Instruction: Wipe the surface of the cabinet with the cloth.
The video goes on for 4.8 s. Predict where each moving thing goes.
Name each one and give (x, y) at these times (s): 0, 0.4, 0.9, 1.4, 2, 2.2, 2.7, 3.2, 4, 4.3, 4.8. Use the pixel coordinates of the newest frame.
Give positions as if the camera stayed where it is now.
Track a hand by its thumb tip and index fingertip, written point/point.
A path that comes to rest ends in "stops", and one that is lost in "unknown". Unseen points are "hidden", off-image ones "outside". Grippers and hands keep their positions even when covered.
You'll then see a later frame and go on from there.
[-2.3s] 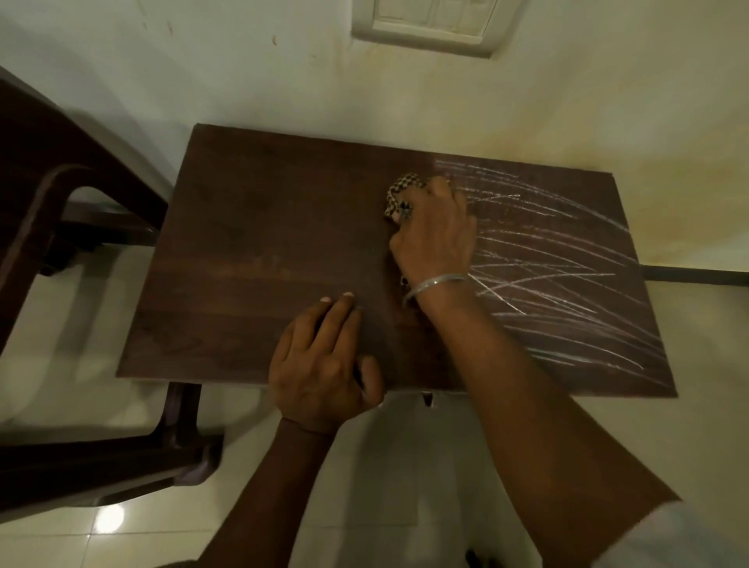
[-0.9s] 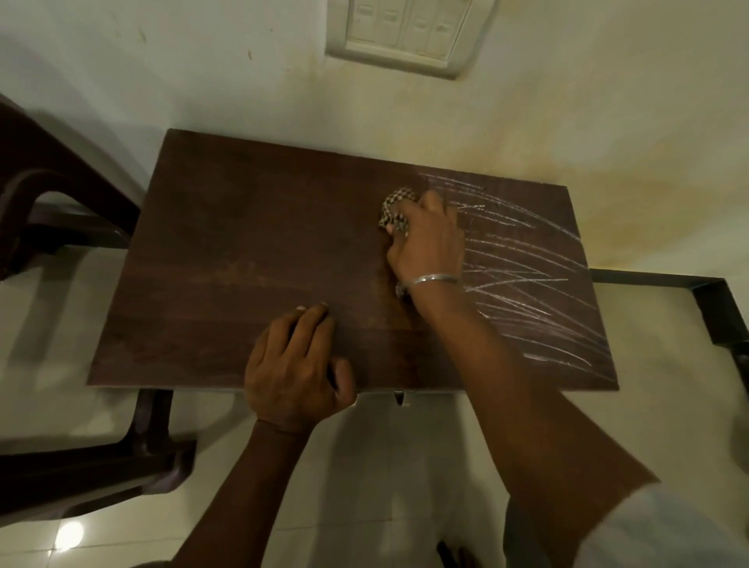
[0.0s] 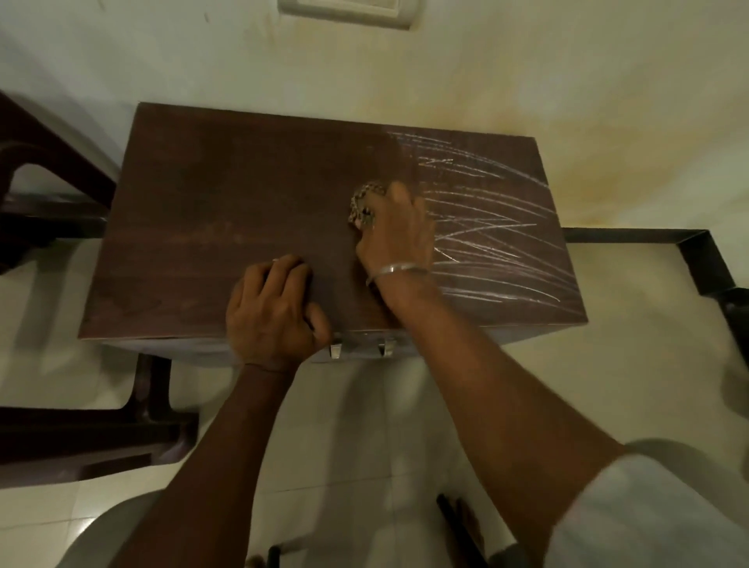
checkered cloth: (365, 204) (371, 208) (374, 231) (378, 243) (399, 294) (402, 259) (406, 251) (406, 233) (401, 231) (404, 217) (403, 195)
left hand: (309, 299)/(305, 273) (307, 300)/(304, 274) (306, 299)/(303, 275) (306, 296)/(303, 274) (320, 282)/(312, 276) (353, 280)/(341, 272) (377, 288)/(365, 256) stops
right hand: (373, 226)/(366, 202) (375, 231)/(369, 209) (380, 256)/(370, 236) (383, 271)/(377, 247) (404, 330)/(394, 300) (405, 292)/(399, 266) (415, 282)/(406, 258) (413, 258)/(403, 237) (405, 254)/(402, 237) (405, 237)/(403, 222) (406, 214)/(404, 201)

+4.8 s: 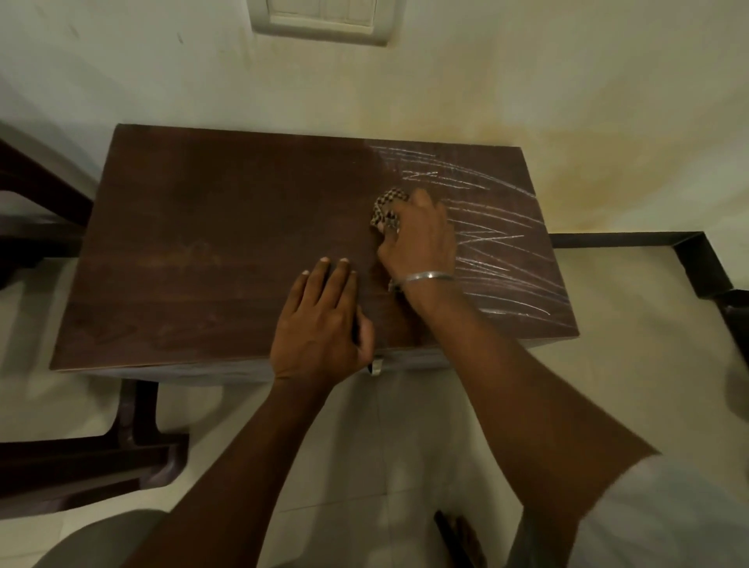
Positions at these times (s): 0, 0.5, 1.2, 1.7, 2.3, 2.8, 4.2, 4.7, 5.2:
checkered cloth: (387, 210) (382, 184) (378, 172) (369, 162) (382, 140) (387, 139) (398, 192) (404, 219) (410, 248)
right hand: (391, 228)/(389, 215) (384, 203)/(384, 187) (378, 190)/(380, 174) (370, 175)/(372, 163) (380, 151)/(385, 141) (387, 155)/(395, 138) (395, 202)/(398, 176) (400, 234)/(403, 211) (410, 267)/(408, 248)

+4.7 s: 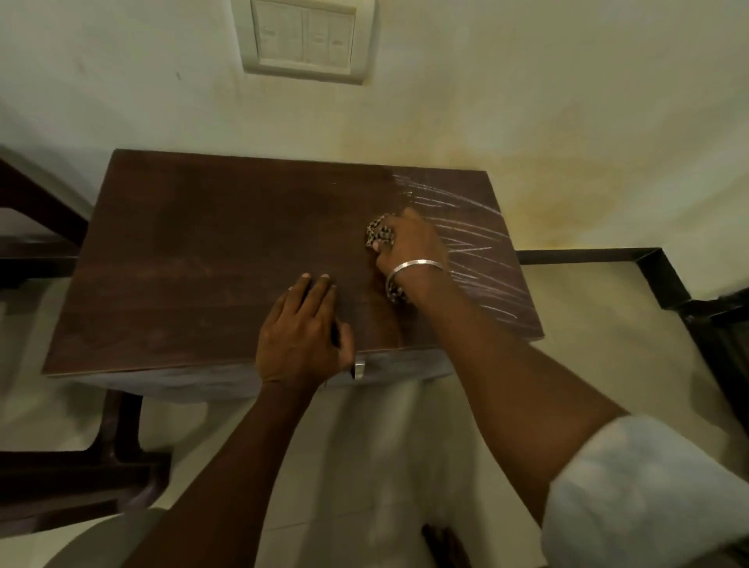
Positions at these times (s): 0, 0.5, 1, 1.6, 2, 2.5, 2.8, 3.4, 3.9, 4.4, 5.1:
checkered cloth: (380, 233) (386, 259) (389, 273) (402, 310) (422, 310) (430, 307) (426, 275) (421, 274) (413, 256) (409, 239) (396, 189)
left hand: (335, 315)/(328, 288) (335, 316)/(326, 291) (335, 315)/(326, 288) (367, 310)/(346, 283) (395, 311)/(376, 283) (398, 310)/(383, 274) (397, 312)/(383, 277) stops
right hand: (377, 246)/(379, 226) (386, 275)/(384, 258) (392, 291)/(388, 271) (406, 334)/(396, 308) (427, 331)/(417, 307) (432, 328)/(423, 305) (427, 294)/(422, 273) (421, 291)/(416, 270) (412, 273)/(407, 255) (408, 255)/(402, 236) (396, 198)/(396, 183)

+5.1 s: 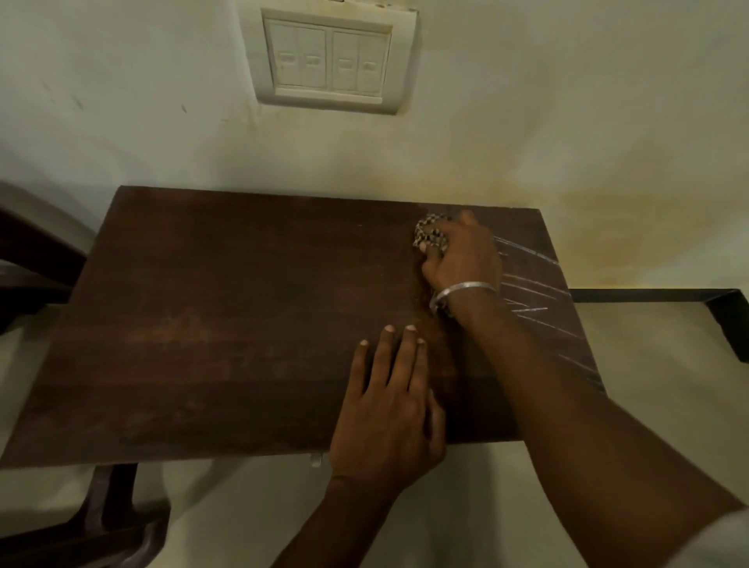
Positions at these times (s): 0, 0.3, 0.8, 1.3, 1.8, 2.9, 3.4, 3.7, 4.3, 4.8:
checkered cloth: (431, 234) (430, 242) (430, 233) (441, 235) (448, 236) (460, 239) (470, 278) (482, 353) (489, 357) (502, 373)
left hand: (428, 399)/(414, 346) (427, 401)/(413, 347) (428, 402)/(413, 347) (429, 399)/(414, 347) (426, 399)/(412, 347) (424, 400)/(411, 347) (427, 400)/(412, 347) (426, 401)/(410, 349) (428, 399)/(411, 347) (465, 400)/(434, 345)
right hand: (431, 245)/(431, 226) (431, 252)/(428, 235) (430, 246)/(428, 230) (442, 247)/(441, 230) (449, 249)/(447, 231) (458, 253)/(460, 229) (465, 294)/(470, 266) (482, 378)/(476, 353) (490, 383)/(484, 352) (501, 398)/(496, 366)

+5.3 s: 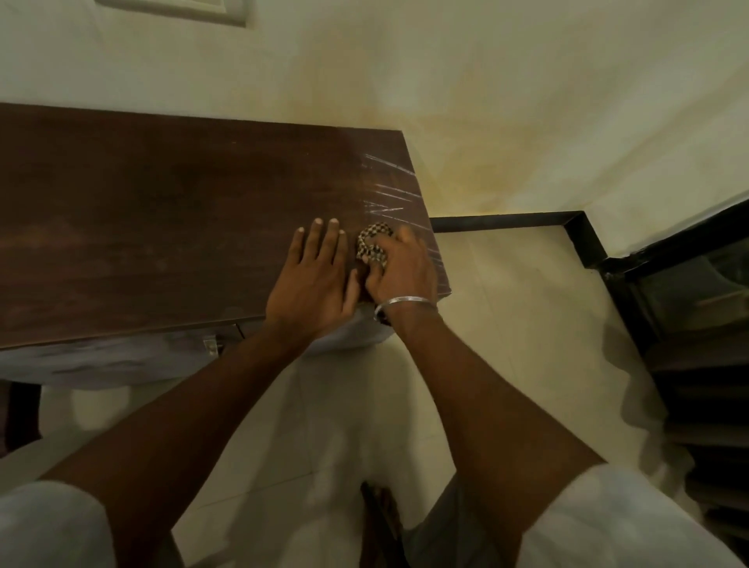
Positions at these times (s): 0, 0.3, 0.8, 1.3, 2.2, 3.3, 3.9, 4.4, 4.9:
checkered cloth: (372, 244) (376, 262) (369, 238) (361, 217) (356, 179) (345, 136) (362, 131) (367, 140) (377, 181)
right hand: (370, 264)/(368, 240) (373, 281)/(372, 258) (369, 255)/(363, 233) (360, 232)/(357, 213) (353, 190)/(353, 175) (344, 146)/(347, 129) (360, 142)/(364, 128) (363, 150)/(368, 135) (371, 193)/(376, 172)

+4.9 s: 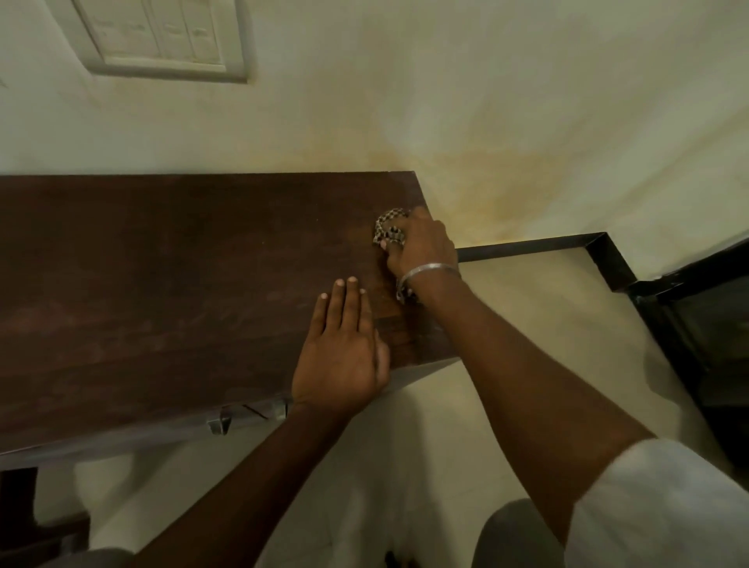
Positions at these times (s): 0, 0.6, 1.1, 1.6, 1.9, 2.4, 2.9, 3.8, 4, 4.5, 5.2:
checkered cloth: (391, 230) (414, 301) (434, 337) (455, 334) (447, 304) (431, 268) (421, 245) (397, 170) (384, 172) (283, 175) (94, 175)
left hand: (380, 331)/(357, 290) (381, 342)/(364, 315) (404, 340)/(385, 295) (422, 338)/(399, 294) (432, 366)/(407, 290) (431, 358)/(404, 287) (435, 356)/(395, 275) (430, 360)/(396, 278) (429, 359)/(394, 282) (230, 259)/(200, 218) outside
right hand: (385, 243)/(390, 220) (409, 324)/(405, 298) (434, 365)/(424, 336) (455, 356)/(450, 334) (443, 321)/(440, 299) (426, 281)/(426, 262) (415, 256)/(417, 241) (395, 177)/(395, 161) (384, 181)/(387, 161) (283, 183)/(287, 165) (92, 183)/(98, 167)

